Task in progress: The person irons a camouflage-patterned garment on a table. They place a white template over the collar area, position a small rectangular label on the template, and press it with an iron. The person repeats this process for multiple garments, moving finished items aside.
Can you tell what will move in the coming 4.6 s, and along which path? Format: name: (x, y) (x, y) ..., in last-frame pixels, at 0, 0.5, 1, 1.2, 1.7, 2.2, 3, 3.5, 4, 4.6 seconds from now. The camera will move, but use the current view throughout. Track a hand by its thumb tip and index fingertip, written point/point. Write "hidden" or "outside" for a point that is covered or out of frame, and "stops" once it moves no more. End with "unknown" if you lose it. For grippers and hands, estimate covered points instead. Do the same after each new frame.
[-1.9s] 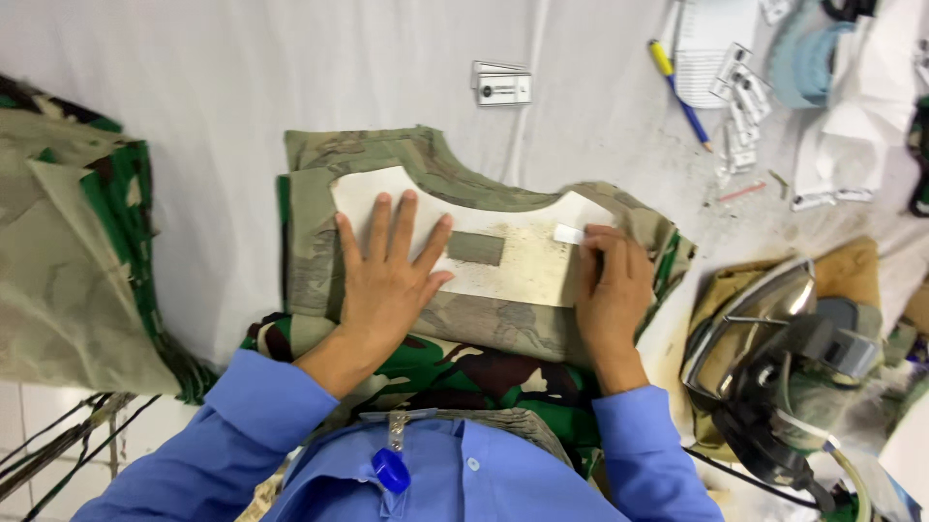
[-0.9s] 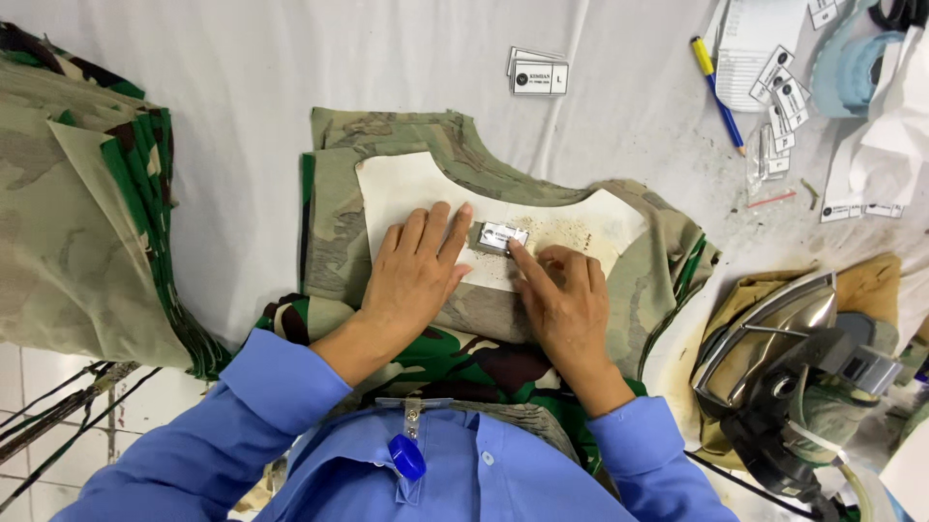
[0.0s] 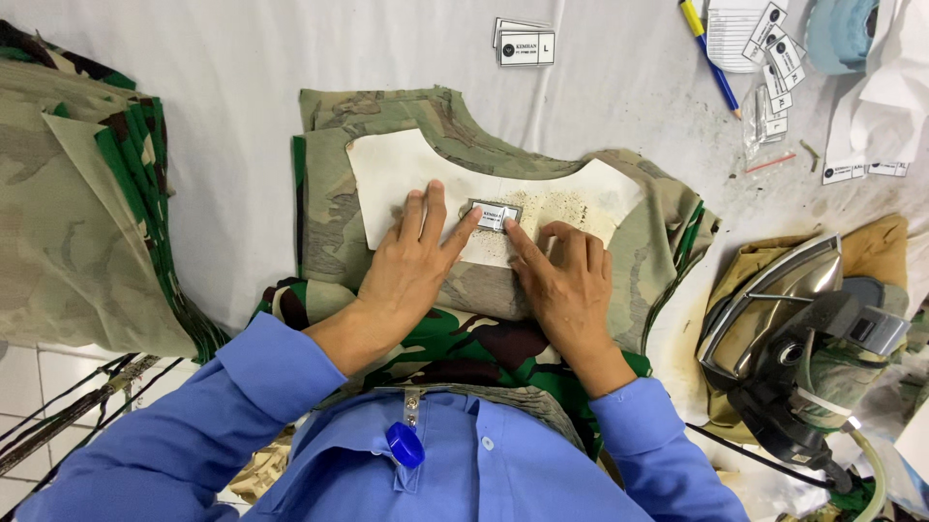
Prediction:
steam iron: (795, 345) (795, 345) (778, 344) (659, 306) (581, 258) (681, 344) (839, 362) stops
camouflage garment panel: (457, 345) (457, 345) (457, 345) (457, 345) (457, 345) (457, 345) (457, 345) (475, 364) (514, 331) (497, 250)
left hand: (454, 252)/(475, 209) (440, 251)/(473, 211) (423, 247)/(472, 211) (423, 249)/(471, 212) (429, 228)/(418, 178) (396, 170)/(380, 129) (316, 150)/(258, 87) (404, 360)/(400, 329) (401, 265)/(399, 248) (385, 206)/(376, 200)
right hand: (518, 255)/(512, 228) (652, 256)/(673, 234) (803, 322)/(831, 324) (663, 304)/(685, 254) (538, 296)/(550, 246) (720, 316)/(738, 279) (599, 313)/(616, 291) (611, 370)/(613, 370) (661, 311)/(655, 309) (641, 265)/(651, 257)

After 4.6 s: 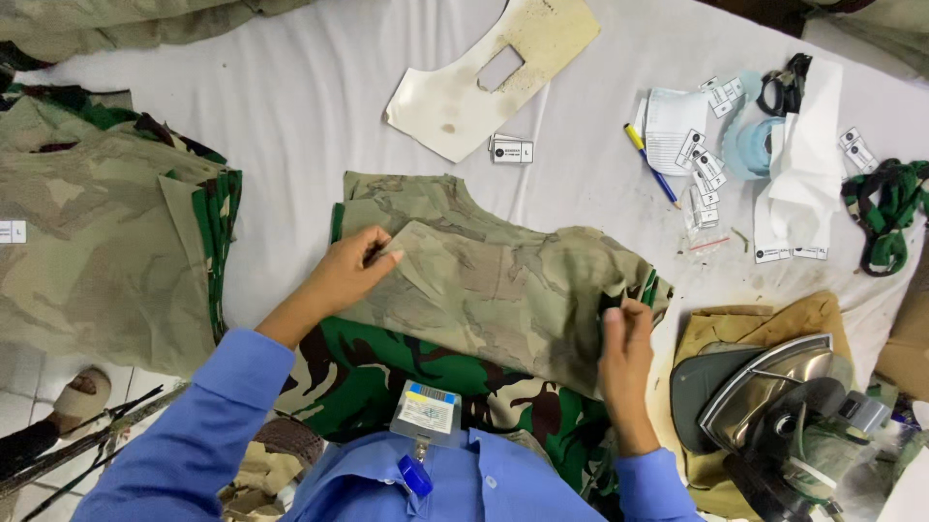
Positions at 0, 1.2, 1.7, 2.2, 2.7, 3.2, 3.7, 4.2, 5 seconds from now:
white neckline template: (498, 70) (498, 70) (498, 70) (498, 70) (498, 70) (498, 70) (466, 78) (485, 283) (480, 263)
camouflage garment panel: (486, 297) (490, 296) (484, 285) (493, 283) (488, 288) (477, 328) stops
left hand: (399, 259)/(392, 255) (404, 221)/(415, 205) (430, 303)/(430, 223) (476, 304)/(494, 233) (482, 308)/(502, 235) (423, 115)/(379, 70) (374, 107)/(360, 100) (407, 232)/(410, 219) (462, 285)/(465, 239)
right hand: (606, 318)/(614, 312) (626, 298)/(618, 261) (579, 288)/(602, 254) (531, 277)/(552, 233) (581, 239)/(582, 246) (574, 237)/(577, 245) (587, 245)/(587, 222) (583, 270)/(595, 278) (546, 178)/(545, 162)

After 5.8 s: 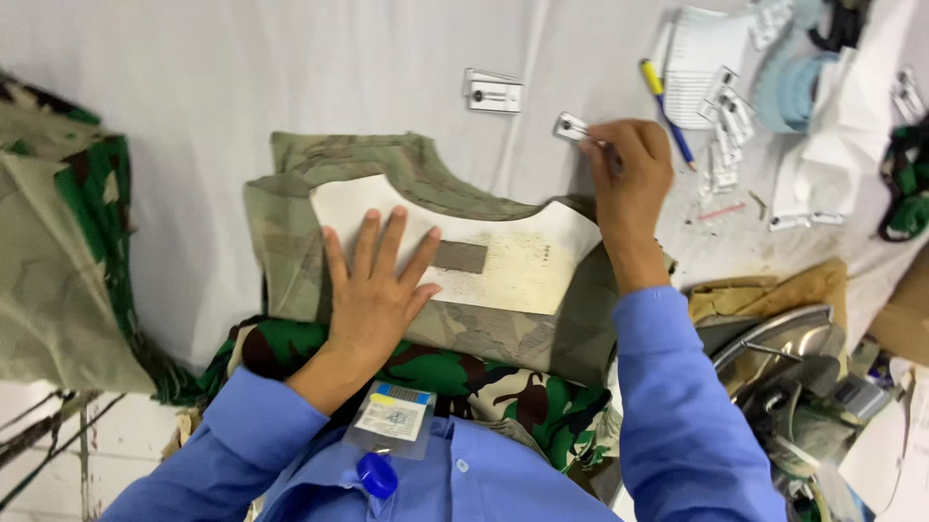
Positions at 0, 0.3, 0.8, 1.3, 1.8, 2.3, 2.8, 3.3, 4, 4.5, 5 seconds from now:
white neckline template: (457, 257) (457, 257) (457, 257) (457, 257) (457, 257) (457, 257) (457, 257) (457, 257) (458, 254) (429, 99) (429, 71)
steam iron: (784, 384) (784, 384) (784, 384) (784, 384) (784, 384) (784, 384) (747, 393) (555, 295) (645, 369) (761, 382) (761, 382)
small white size label: (572, 128) (576, 136) (500, 225) (463, 258) stops
left hand: (439, 281)/(439, 229) (440, 281)/(440, 230) (437, 282)/(438, 233) (436, 286)/(432, 234) (431, 295)/(442, 249) (425, 286)/(439, 254) (422, 286)/(439, 253) (426, 295)/(436, 252) (337, 213)/(321, 200) (242, 215)/(228, 208) (336, 390)/(325, 381)
right hand: (583, 137)/(594, 131) (589, 138)/(590, 134) (523, 230)/(525, 227) (493, 285)/(483, 260) (490, 286)/(475, 267) (740, 345)/(763, 325) (806, 376)/(809, 374) (519, 342)/(523, 284) (663, 347)/(665, 317) (677, 392)/(673, 373) (562, 356)/(573, 361)

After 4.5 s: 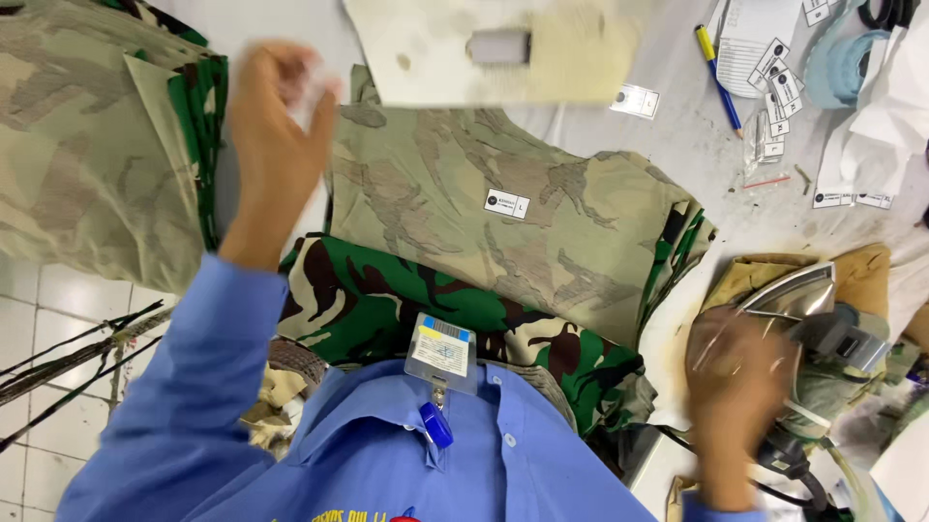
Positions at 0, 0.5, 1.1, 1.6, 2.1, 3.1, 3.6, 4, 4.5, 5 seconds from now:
white neckline template: (496, 46) (494, 31) (494, 31) (494, 31) (494, 31) (505, 62) (514, 204) (514, 200) (515, 193) (515, 193)
small white size label: (636, 100) (636, 100) (636, 100) (636, 100) (636, 100) (636, 100) (636, 100) (636, 100) (652, 101) (594, 207)
camouflage garment panel: (464, 312) (471, 314) (505, 295) (519, 227) (509, 211) (509, 254) stops
left hand: (339, 104)/(328, 96) (383, 310)/(373, 301) (385, 282)/(381, 271) (414, 187)/(420, 166) (436, 113)/(454, 106) (385, 17)/(374, 3) (435, 137)/(423, 110) (492, 223)/(499, 166) stops
right hand: (712, 344)/(709, 325) (600, 301)/(610, 307) (638, 286)/(641, 281) (664, 255)/(650, 238) (689, 189)/(690, 155) (637, 224)/(655, 190) (637, 192)/(647, 202) (636, 182)/(660, 181) (659, 104)/(670, 109) (610, 210)/(611, 211)

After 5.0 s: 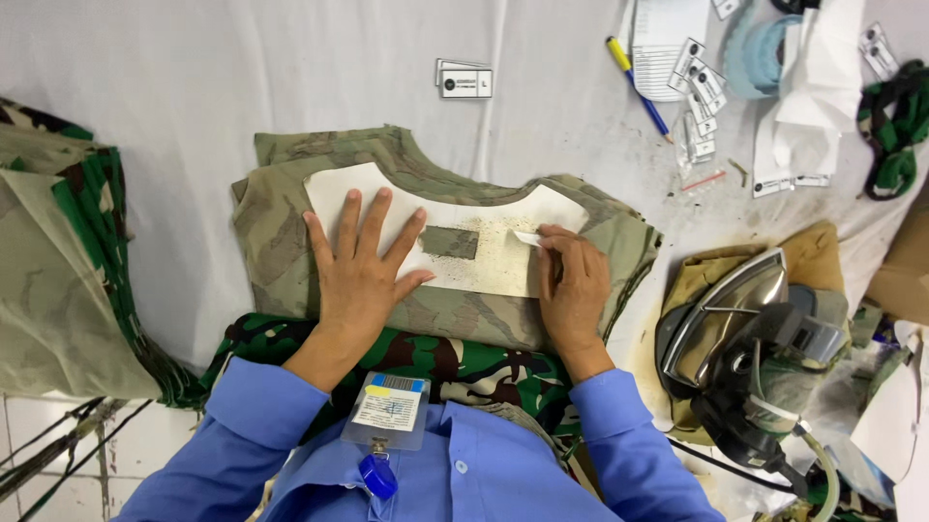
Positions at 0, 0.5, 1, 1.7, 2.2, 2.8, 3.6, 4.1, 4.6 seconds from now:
white neckline template: (449, 242) (449, 242) (449, 242) (449, 242) (449, 242) (460, 244) outside stops
steam iron: (752, 351) (752, 351) (749, 341) (544, 276) (531, 307) (767, 331) (777, 339) stops
small white size label: (528, 238) (452, 238) (451, 239) hidden hidden (453, 235) (453, 235) (453, 235) hidden
camouflage garment panel: (428, 365) (428, 365) (428, 365) (428, 365) (428, 365) (428, 365) (426, 355) (441, 367) (454, 282)
left hand: (431, 270)/(421, 213) (428, 272)/(419, 214) (418, 280)/(427, 230) (419, 282)/(427, 235) (381, 239)/(343, 187) (327, 193)/(320, 190) (340, 348)/(335, 342) (404, 374)/(391, 323) (375, 229)/(348, 203)
right hand: (541, 242)/(541, 245) (463, 247)/(475, 221) (809, 338)/(811, 351) (508, 316)/(519, 265) (511, 341)/(534, 299) (845, 325)/(868, 328) (541, 390)/(545, 396) (523, 381)/(540, 358) (572, 257)/(581, 249)

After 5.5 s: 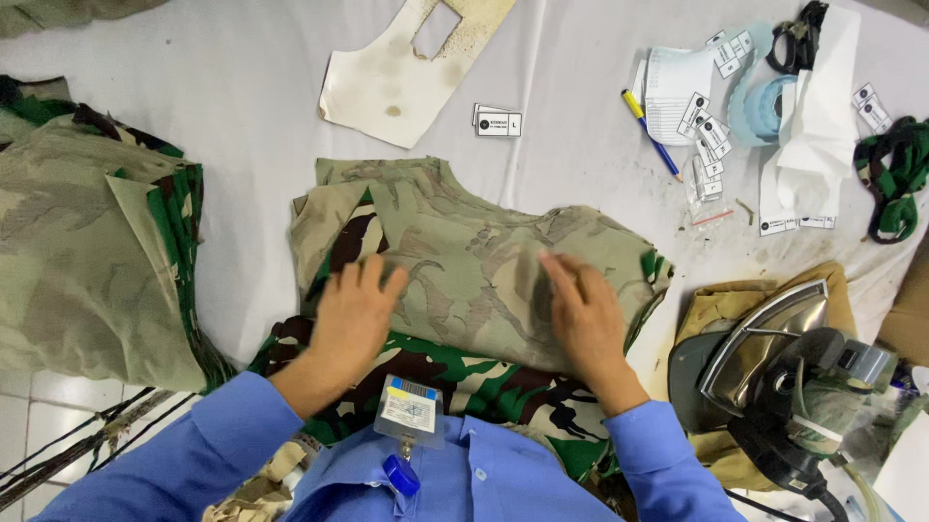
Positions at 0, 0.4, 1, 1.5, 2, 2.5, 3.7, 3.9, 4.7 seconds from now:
white neckline template: (418, 55) (418, 55) (418, 55) (437, 119) (472, 265) stops
small white size label: (499, 123) (499, 123) (499, 123) (499, 123) (499, 123) (499, 123) (536, 122) (558, 223) (476, 269)
camouflage garment panel: (472, 276) (468, 276) (467, 320) stops
left hand: (371, 284)/(388, 264) (433, 285)/(435, 214) (353, 134)/(305, 83) (322, 165)/(307, 156) (383, 212)/(381, 202) (454, 281)/(452, 239) (457, 291)/(457, 233) (461, 281)/(457, 237) (455, 285)/(451, 240)
right hand: (574, 277)/(561, 245) (508, 271)/(529, 223) (528, 257)/(534, 234) (607, 289)/(586, 268) (573, 246)/(596, 251) (569, 241)/(597, 237) (554, 130)/(550, 124) (580, 225)/(579, 212) (513, 289)/(508, 267)

